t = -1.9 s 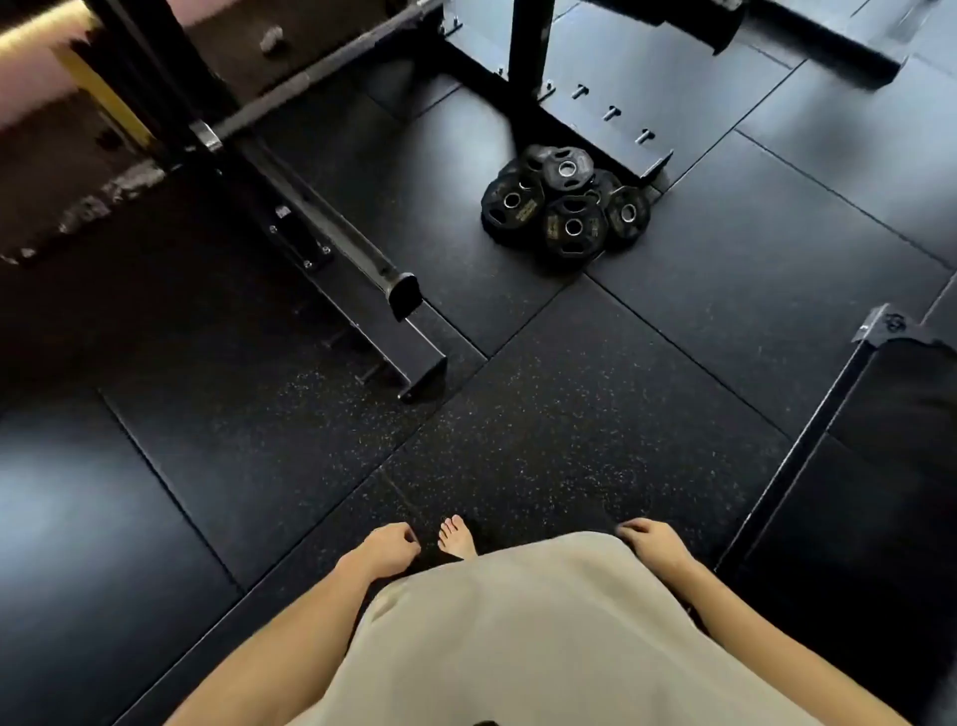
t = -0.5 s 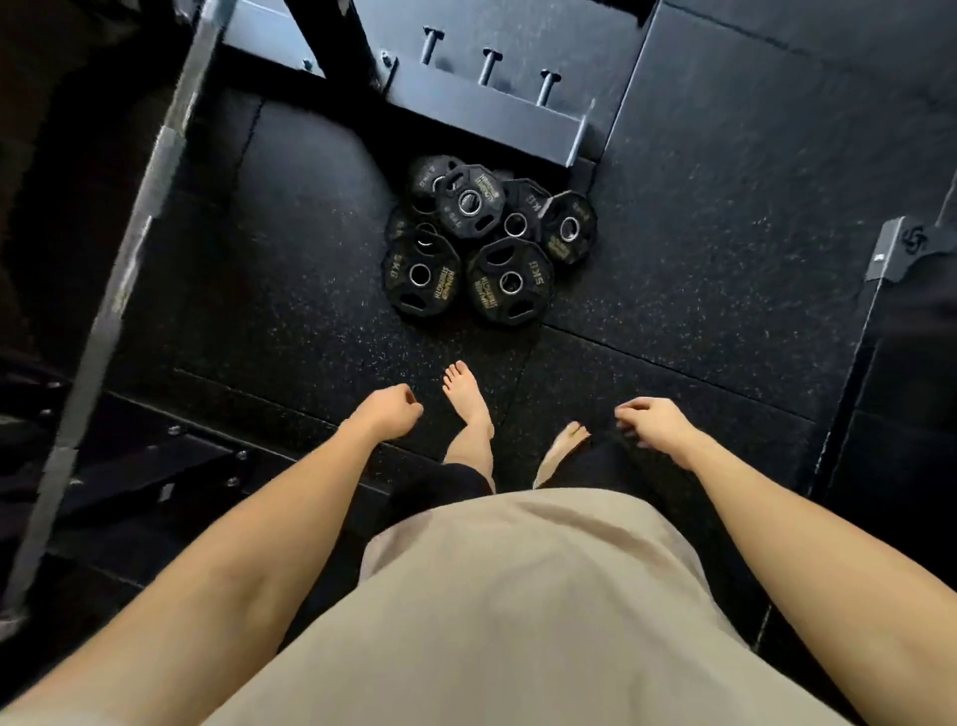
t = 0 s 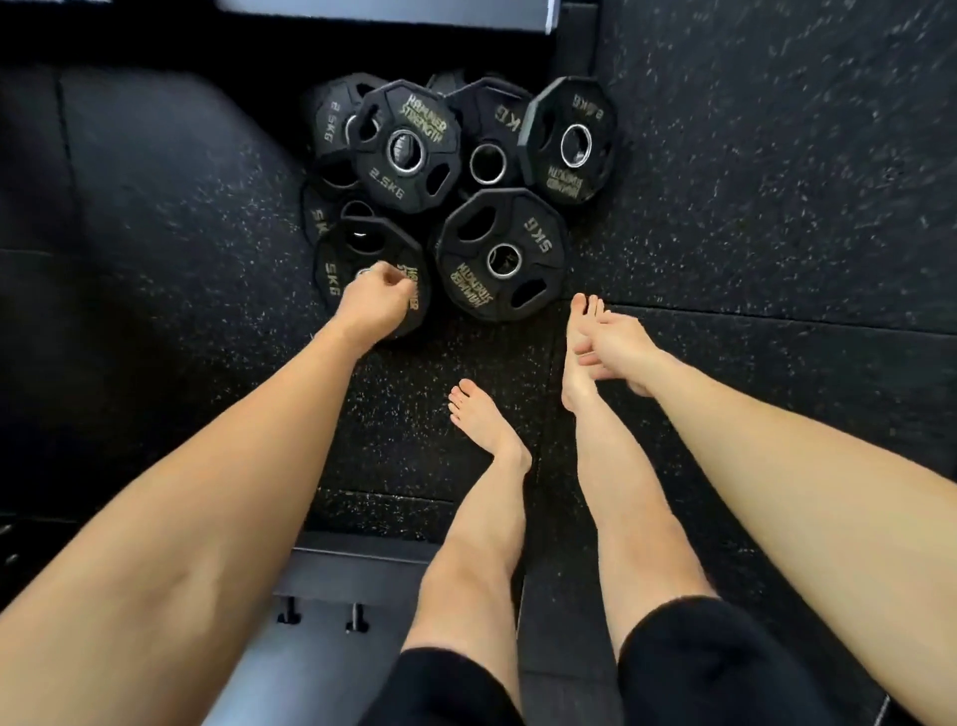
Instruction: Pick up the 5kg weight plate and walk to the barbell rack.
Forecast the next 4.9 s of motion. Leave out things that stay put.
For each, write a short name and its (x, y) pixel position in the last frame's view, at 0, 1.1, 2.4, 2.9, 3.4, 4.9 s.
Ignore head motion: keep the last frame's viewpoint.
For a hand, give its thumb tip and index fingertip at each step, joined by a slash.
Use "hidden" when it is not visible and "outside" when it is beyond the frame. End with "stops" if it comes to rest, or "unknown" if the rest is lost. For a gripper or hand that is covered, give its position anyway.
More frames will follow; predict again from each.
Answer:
black 5kg Hammer Strength weight plate: (504, 259) (508, 269) hidden hidden hidden outside
left hand: (411, 278)/(411, 279) (448, 268)/(428, 255) unknown
right hand: (573, 312)/(579, 321) (559, 277)/(572, 278) unknown

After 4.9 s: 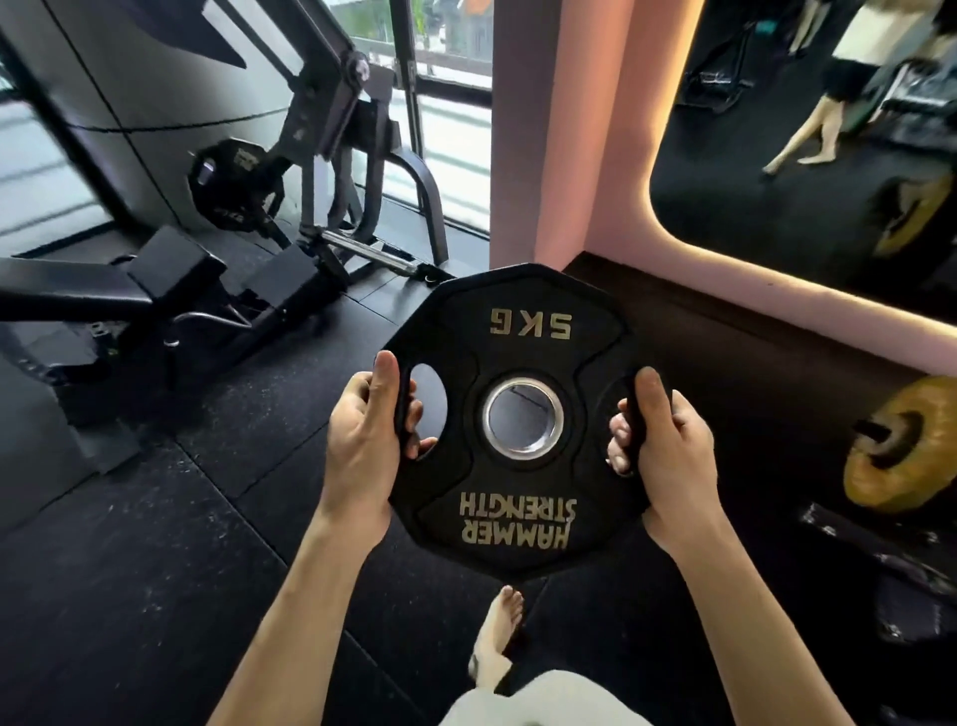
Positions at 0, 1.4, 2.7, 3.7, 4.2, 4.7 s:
black 5kg Hammer Strength weight plate: (522, 419) (629, 64) (881, 1) outside outside outside
left hand: (387, 348)/(409, 383) (609, 41)/(613, 74) outside/(919, 13) outside outside outside
right hand: (644, 364)/(627, 406) (688, 80)/(673, 99) (945, 7)/(928, 37) outside outside outside

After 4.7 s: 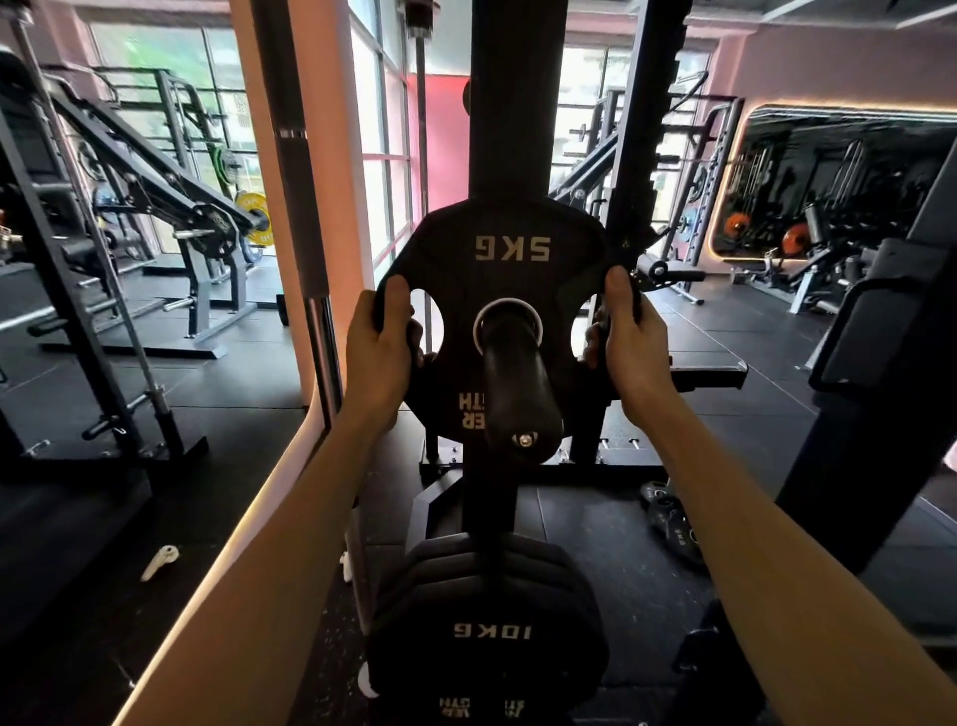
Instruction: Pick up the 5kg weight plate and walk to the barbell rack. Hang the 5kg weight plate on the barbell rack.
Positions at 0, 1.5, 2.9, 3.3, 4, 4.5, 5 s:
black 5kg Hammer Strength weight plate: (508, 328) (518, 366) hidden hidden hidden hidden hidden
left hand: (397, 279)/(413, 307) outside unknown
right hand: (613, 268)/(595, 308) outside unknown

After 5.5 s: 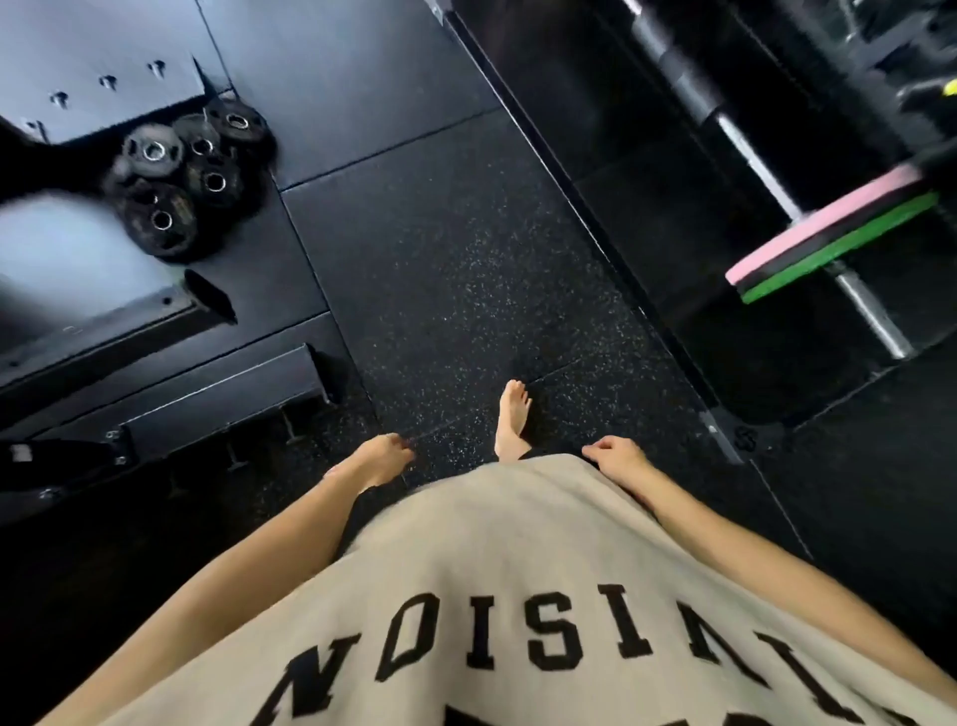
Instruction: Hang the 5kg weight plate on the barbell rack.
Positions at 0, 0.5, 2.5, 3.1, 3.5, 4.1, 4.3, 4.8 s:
black 5kg Hammer Strength weight plate: (160, 220) (160, 220) (160, 220) (170, 222) (169, 219) (76, 131) outside outside
left hand: (408, 450)/(402, 449) (333, 323)/(335, 336) unknown
right hand: (583, 450)/(585, 458) (471, 223)/(476, 229) (109, 140)/(117, 139) (156, 194)/(151, 187) (164, 191)/(164, 188) (82, 97)/(83, 99) (5, 21)/(3, 23) outside

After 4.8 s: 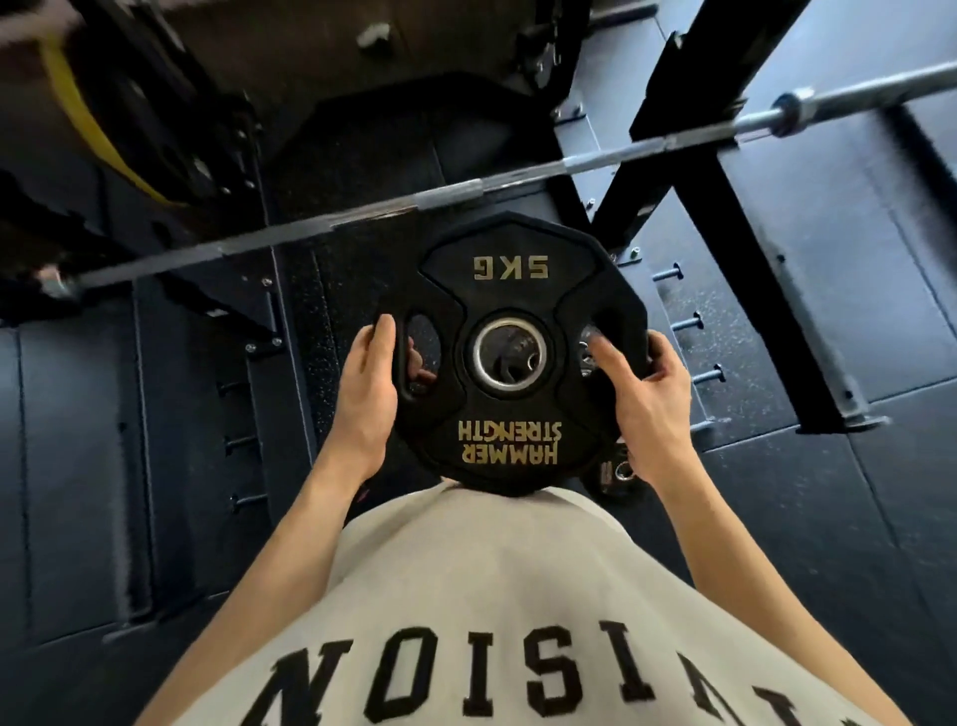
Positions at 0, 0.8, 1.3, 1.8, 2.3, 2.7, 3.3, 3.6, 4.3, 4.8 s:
black 5kg Hammer Strength weight plate: (510, 355) outside outside outside outside outside outside outside outside outside
left hand: (389, 318)/(414, 339) outside unknown
right hand: (591, 336)/(603, 338) outside outside unknown

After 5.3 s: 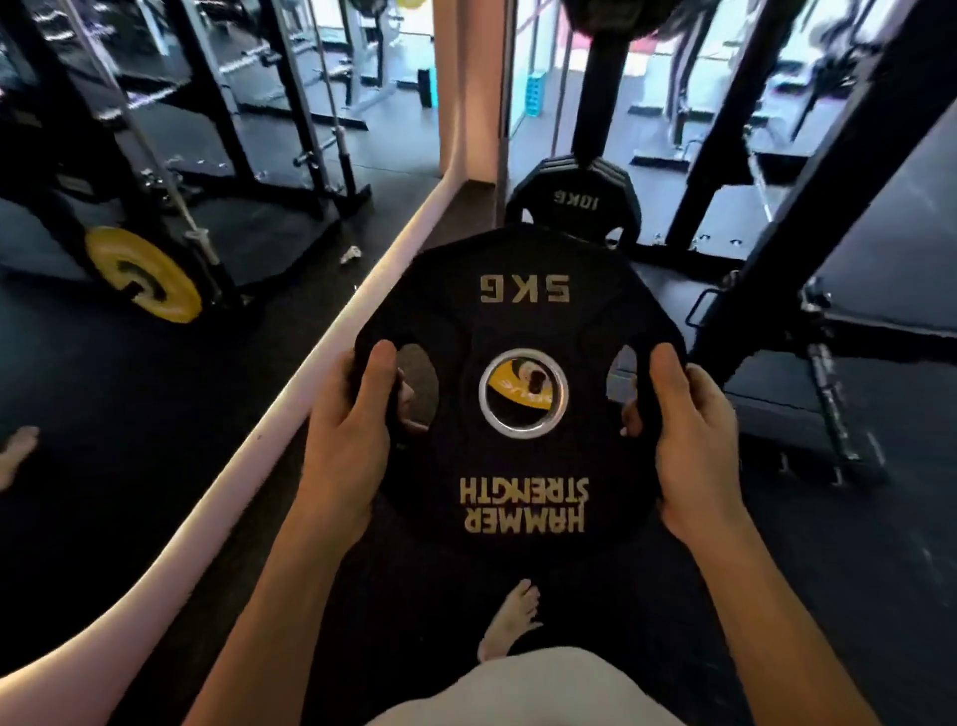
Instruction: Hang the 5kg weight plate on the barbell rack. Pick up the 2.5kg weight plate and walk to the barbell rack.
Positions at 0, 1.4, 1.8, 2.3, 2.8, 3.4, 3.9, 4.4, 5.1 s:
black 5kg Hammer Strength weight plate: (523, 392) outside (625, 8) outside outside outside outside hidden hidden
left hand: (392, 334)/(416, 364) outside outside outside outside (550, 27)/(551, 31) (530, 260)/(523, 272) (479, 425)/(469, 433) (595, 555)/(587, 552)
right hand: (662, 340)/(641, 381) outside outside outside outside (659, 41)/(656, 72) (633, 247)/(631, 267) (577, 443)/(570, 461) outside

